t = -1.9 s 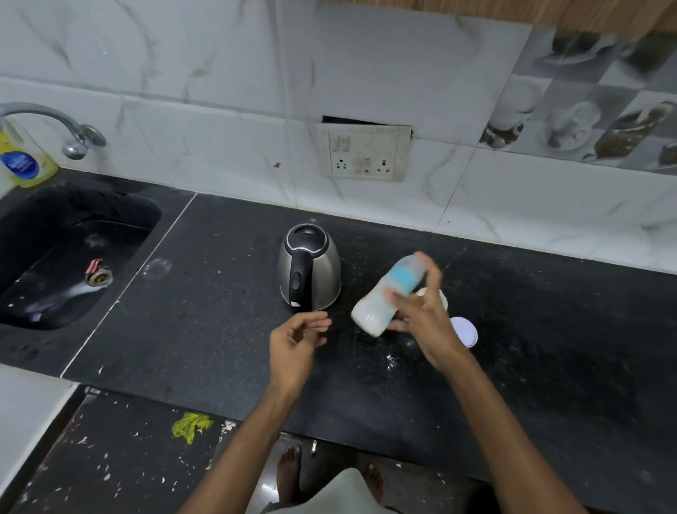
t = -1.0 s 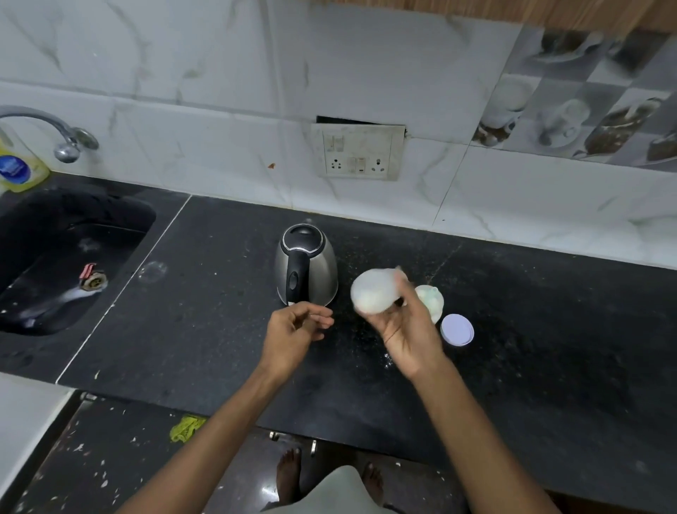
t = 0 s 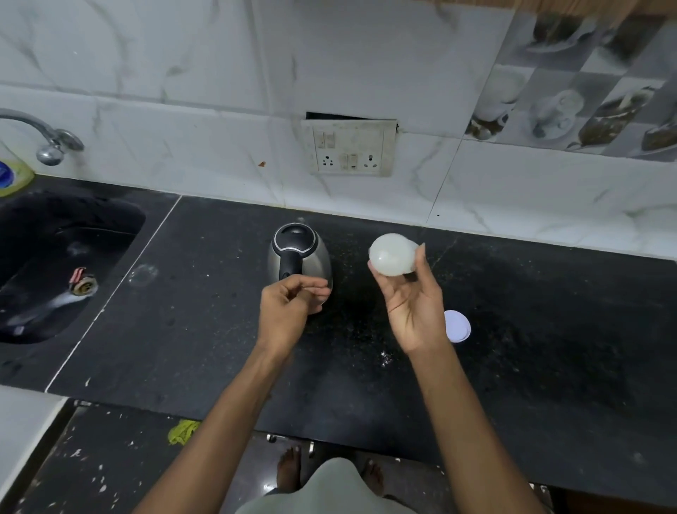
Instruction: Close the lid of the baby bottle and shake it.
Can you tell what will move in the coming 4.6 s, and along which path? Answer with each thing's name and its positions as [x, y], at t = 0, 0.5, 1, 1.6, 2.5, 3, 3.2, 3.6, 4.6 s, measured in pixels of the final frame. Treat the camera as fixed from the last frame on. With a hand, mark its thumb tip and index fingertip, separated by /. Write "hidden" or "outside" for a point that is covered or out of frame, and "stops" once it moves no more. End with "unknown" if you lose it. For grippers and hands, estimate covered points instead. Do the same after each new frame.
baby bottle with blue collar: [395, 255] [390, 277] [398, 281] [401, 269] [384, 265] [392, 261] [397, 259] [396, 260] [372, 273]
left hand: [307, 293]/[325, 286] [315, 304]/[337, 307] [325, 296]/[342, 293] [311, 298]/[330, 293] [315, 287]/[331, 282] [317, 288]/[334, 283] [317, 289]/[334, 283] [318, 288]/[335, 284] [313, 288]/[329, 283]
right hand: [412, 253]/[399, 246] [413, 263]/[390, 262] [412, 274]/[392, 271] [398, 267]/[429, 238] [379, 268]/[408, 232] [390, 256]/[417, 224] [394, 256]/[421, 228] [390, 261]/[419, 229] [371, 269]/[393, 229]

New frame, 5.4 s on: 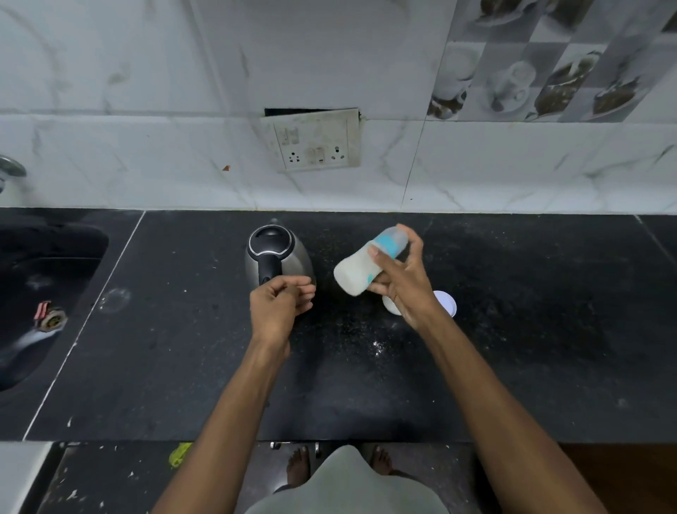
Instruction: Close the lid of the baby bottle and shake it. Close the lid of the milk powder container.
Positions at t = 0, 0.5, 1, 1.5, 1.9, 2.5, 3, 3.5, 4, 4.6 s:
baby bottle with blue collar: [370, 261] [368, 269] [364, 258] [365, 292] [352, 278] [345, 284] stops
milk powder container: [391, 304] [391, 304] [391, 304] [391, 304] [391, 304] [391, 304] [391, 304] [391, 304] [391, 304] [483, 253]
left hand: [294, 293]/[309, 284] [290, 295]/[306, 287] [293, 295]/[309, 288] [299, 301]/[315, 296] [317, 314]/[330, 311] [314, 329]/[324, 324] [313, 318]/[324, 314] [317, 316]/[327, 311] [330, 317]/[339, 312] [407, 306]/[393, 278]
right hand: [364, 258]/[386, 231] [369, 265]/[388, 231] [359, 265]/[374, 221] [356, 301]/[373, 247] [341, 293]/[352, 263] [335, 298]/[345, 272] [337, 302]/[342, 275] [351, 297]/[348, 257] [365, 276]/[359, 252] [438, 278]/[438, 273]

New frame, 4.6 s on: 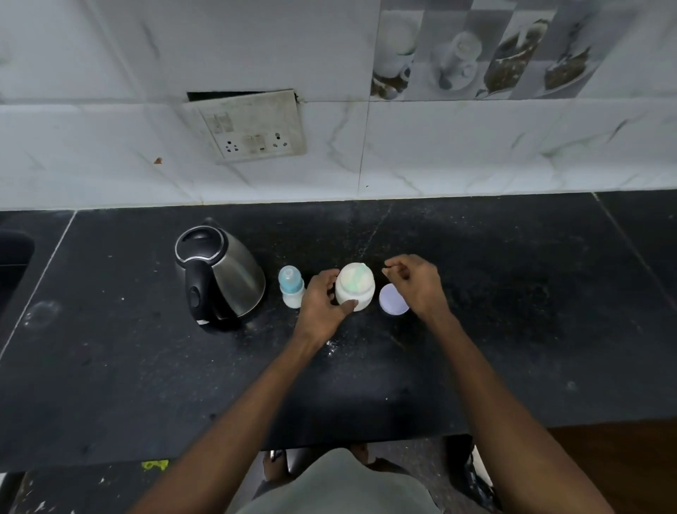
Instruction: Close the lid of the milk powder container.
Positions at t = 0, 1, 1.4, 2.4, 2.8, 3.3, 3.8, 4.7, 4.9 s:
round lavender lid: [394, 299] [394, 299] [394, 298] [394, 296] [402, 276] [398, 270] [367, 267] [355, 276] [357, 274]
left hand: [354, 306]/[339, 276] [374, 298]/[355, 270] [372, 298]/[354, 273] [372, 298]/[348, 272] [371, 299]/[348, 272] [368, 301]/[346, 274] [375, 299]/[351, 272] [371, 307]/[343, 276] [372, 307]/[344, 275]
right hand: [387, 274]/[388, 267] [360, 266]/[363, 265] [353, 272]/[356, 271] [388, 319]/[393, 272] [395, 299]/[404, 254] [392, 295]/[395, 236] [368, 293]/[353, 249] [351, 290]/[345, 260] [350, 280]/[361, 263]

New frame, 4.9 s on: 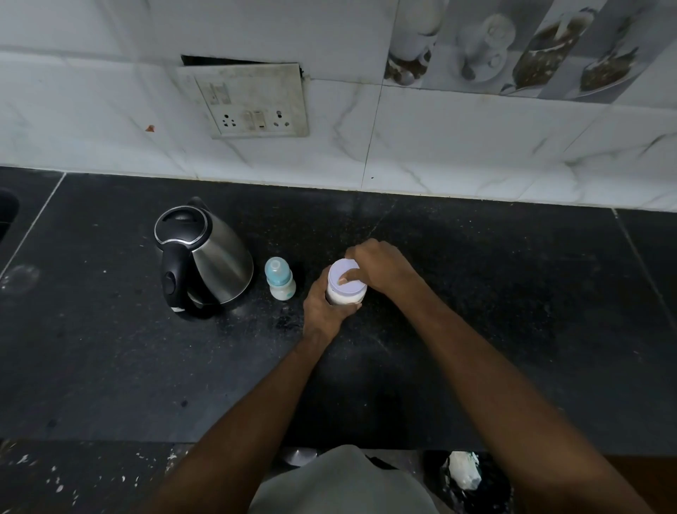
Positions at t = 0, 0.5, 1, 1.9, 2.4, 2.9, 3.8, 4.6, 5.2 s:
right hand: [340, 280]/[355, 262] [338, 285]/[337, 256] [341, 284]/[340, 258] [336, 292]/[340, 255] [330, 295]/[342, 264] [340, 299]/[340, 265] [336, 278]/[359, 262] [351, 295]/[335, 265] [351, 293]/[351, 269]

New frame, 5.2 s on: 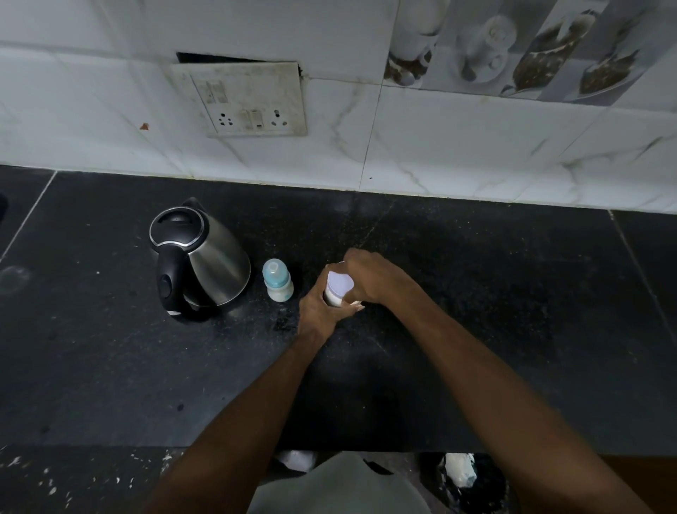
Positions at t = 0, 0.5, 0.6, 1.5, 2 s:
left hand: [365, 309]/[335, 276] [367, 308]/[339, 274] [365, 306]/[336, 273] [361, 309]/[333, 270] [318, 342]/[287, 310]
right hand: [349, 295]/[350, 271] [337, 301]/[326, 270] [338, 300]/[328, 267] [330, 298]/[332, 262] [323, 291]/[334, 252]

